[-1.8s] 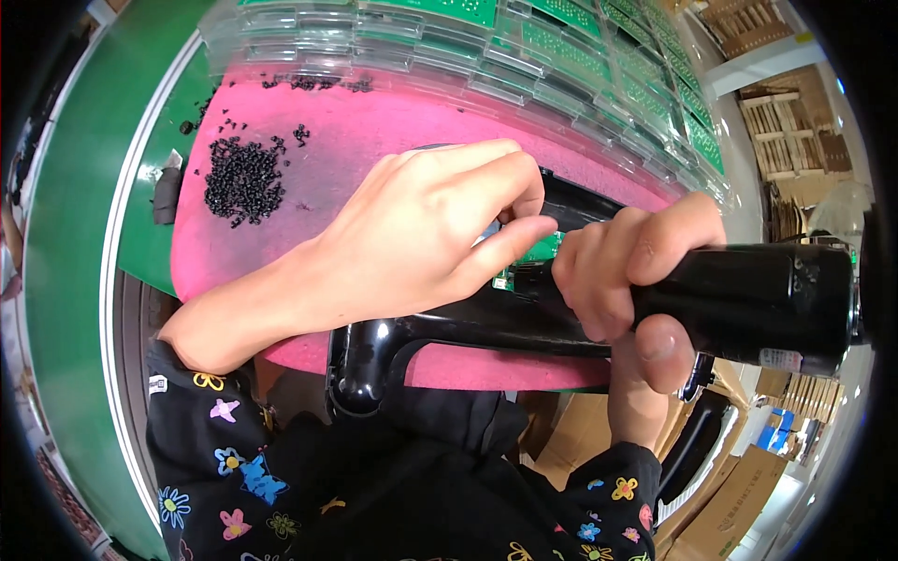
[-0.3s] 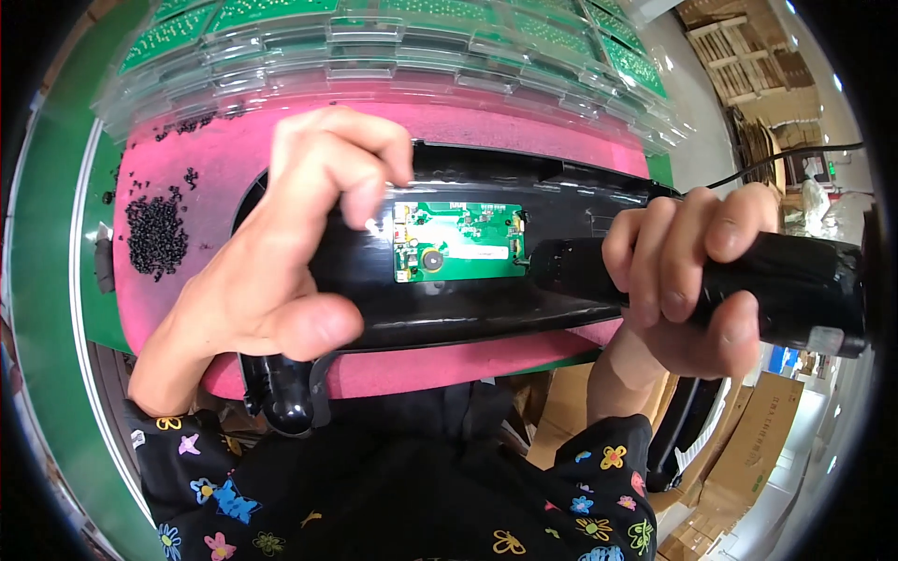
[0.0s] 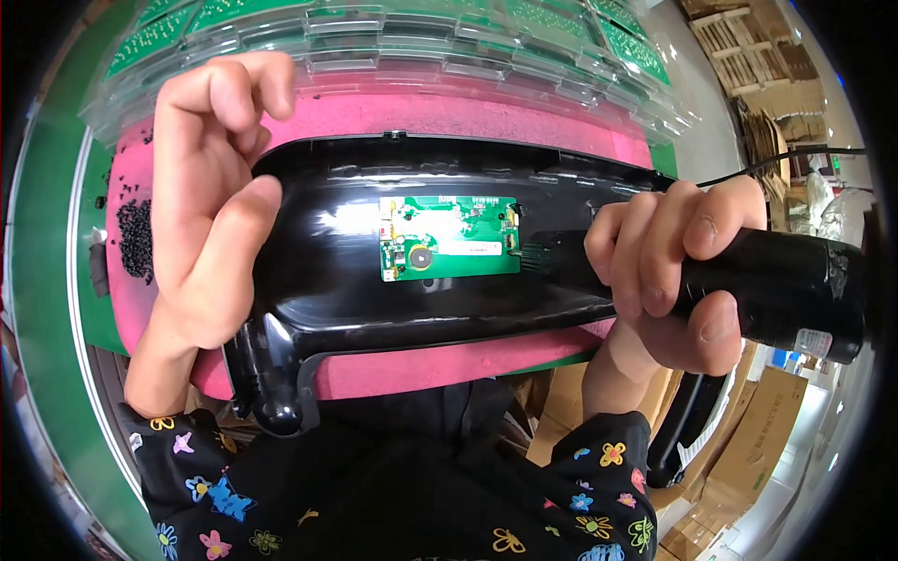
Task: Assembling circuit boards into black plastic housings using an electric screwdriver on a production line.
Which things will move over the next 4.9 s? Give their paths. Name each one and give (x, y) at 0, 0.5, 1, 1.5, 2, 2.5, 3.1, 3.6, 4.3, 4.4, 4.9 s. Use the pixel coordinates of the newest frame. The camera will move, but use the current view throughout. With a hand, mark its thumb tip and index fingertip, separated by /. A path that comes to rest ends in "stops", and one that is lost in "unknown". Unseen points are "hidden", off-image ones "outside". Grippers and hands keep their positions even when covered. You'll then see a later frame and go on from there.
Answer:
black electric screwdriver: (702, 273) (745, 222) (628, 168) (632, 119) stops
black plastic housing: (449, 252) (449, 252) (449, 252) (449, 252) (501, 223) outside (17, 252) (21, 282) (22, 321) stops
green circuit board: (449, 237) (449, 237) (449, 237) (449, 237) (456, 218) (116, 249) (19, 278) (27, 282) (22, 333) stops
black plastic housing: hidden (694, 406) (694, 406) (694, 406) (694, 406) (694, 406) (641, 359) (698, 390) (506, 288) (489, 272) (466, 253)
right hand: (722, 336)/(718, 226) (668, 255)/(666, 160) (673, 117)/(665, 117) unknown

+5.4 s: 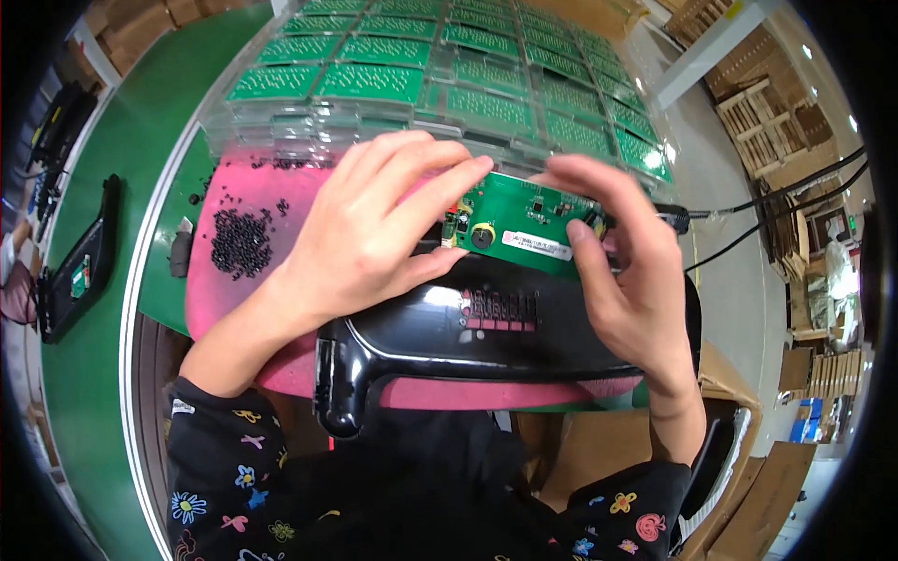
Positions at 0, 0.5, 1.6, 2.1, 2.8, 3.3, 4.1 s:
black electric screwdriver: (652, 217) (652, 217) (652, 217) (652, 217) (617, 186) (614, 218) (607, 271)
green circuit board: (522, 224) (523, 316) (497, 309) stops
left hand: (436, 244)/(480, 162) (446, 328)/(488, 257) (441, 332)/(461, 272) (446, 335)/(466, 270) (483, 331)/(471, 250) (483, 300)/(477, 236) (472, 324)/(474, 296)
right hand: (580, 224)/(558, 173) (558, 377)/(587, 280) (542, 344)/(547, 282) (539, 344)/(550, 276) (666, 175)/(718, 167) (712, 207)/(667, 180) (719, 262)/(665, 168)

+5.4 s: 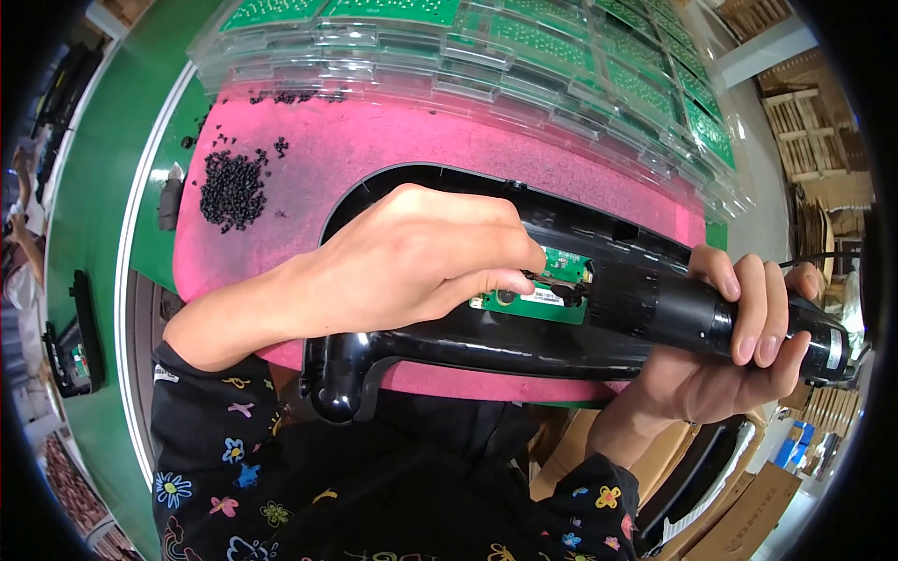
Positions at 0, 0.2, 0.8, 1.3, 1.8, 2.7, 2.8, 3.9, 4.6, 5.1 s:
black electric screwdriver: (709, 317) (709, 317) (720, 296) (713, 285) (715, 319) (669, 340) (667, 334) (654, 252) (702, 348) (665, 350)
left hand: (513, 288)/(523, 264) (513, 288)/(524, 269) (487, 294)/(492, 271) (477, 287)/(487, 270) (503, 293)/(493, 273) (502, 270)/(495, 251) (500, 255)/(494, 238) (412, 123)/(410, 111) (520, 284)/(522, 271) (511, 276)/(514, 258)
right hand: (806, 338)/(812, 286) (804, 335)/(810, 282) (769, 285)/(782, 217) (710, 266)/(724, 185) (793, 333)/(810, 240) (748, 399)/(791, 326) (739, 388)/(784, 313) (618, 244)/(643, 113) (805, 395)/(827, 323) (761, 404)/(795, 295)

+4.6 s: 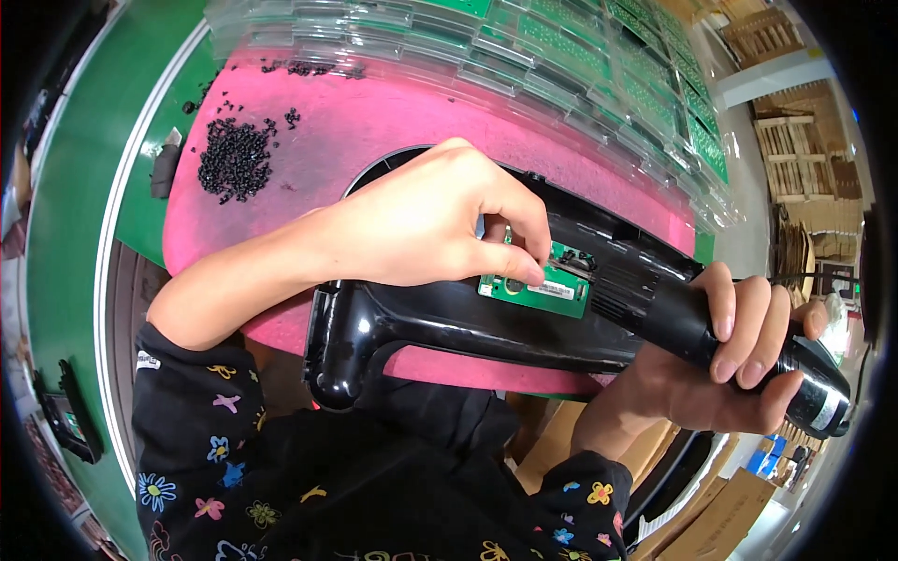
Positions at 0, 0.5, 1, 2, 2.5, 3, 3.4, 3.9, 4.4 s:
black electric screwdriver: (709, 334) (685, 331) (677, 316) (683, 340) (699, 356) (717, 364) (713, 350) (711, 349) (713, 330)
left hand: (527, 272)/(529, 260) (517, 264)/(521, 247) (520, 212)/(513, 202) (522, 271)/(517, 258) (525, 300)/(524, 284) (489, 326)/(556, 216) (482, 169)/(489, 149) (466, 197)/(493, 165) (471, 189)/(493, 161)
right hand: (797, 382)/(815, 321) (762, 383)/(789, 291) (675, 334)/(707, 233) (731, 394)/(764, 294) (786, 419)/(812, 348) (761, 408)/(796, 327) (723, 374)/(756, 299) (714, 363)/(742, 289) (708, 349)/(727, 265)

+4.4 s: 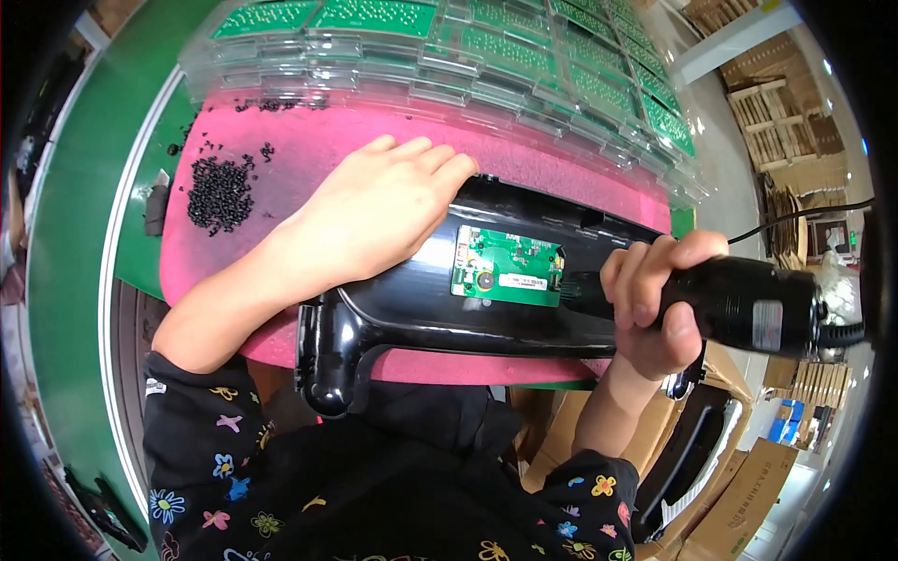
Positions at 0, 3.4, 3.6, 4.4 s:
black electric screwdriver: (695, 299) (643, 187) stops
black plastic housing: (502, 275) hidden hidden (57, 373)
green circuit board: (507, 266) hidden hidden (63, 386)
black plastic housing: hidden (703, 469) (731, 427) (538, 294)
right hand: (679, 310)/(688, 228) (722, 500)/(726, 498) (757, 462)/(762, 462) (661, 107)/(659, 95)

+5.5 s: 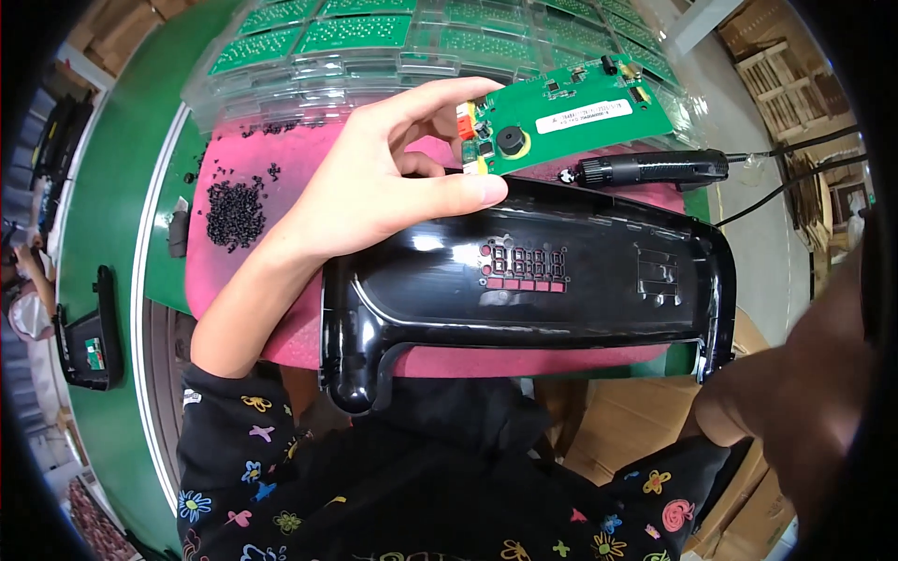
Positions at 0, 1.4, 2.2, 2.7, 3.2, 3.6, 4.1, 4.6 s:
green circuit board: (564, 115) (542, 173) (527, 322) (525, 276) (525, 273) (523, 272) (525, 273) (528, 277)
left hand: (491, 198)/(490, 99) (490, 241)/(509, 130) (460, 341)/(502, 273) (464, 316)/(490, 243) (460, 316)/(491, 238) (459, 316)/(489, 235) (466, 312)/(494, 235) (475, 325)/(499, 230)
right hand: (579, 221)/(569, 140) outside (581, 328)/(578, 300) (564, 324)/(575, 246) (564, 324)/(575, 245) (562, 320)/(574, 246) (567, 322)/(579, 242) (699, 189)/(710, 161)

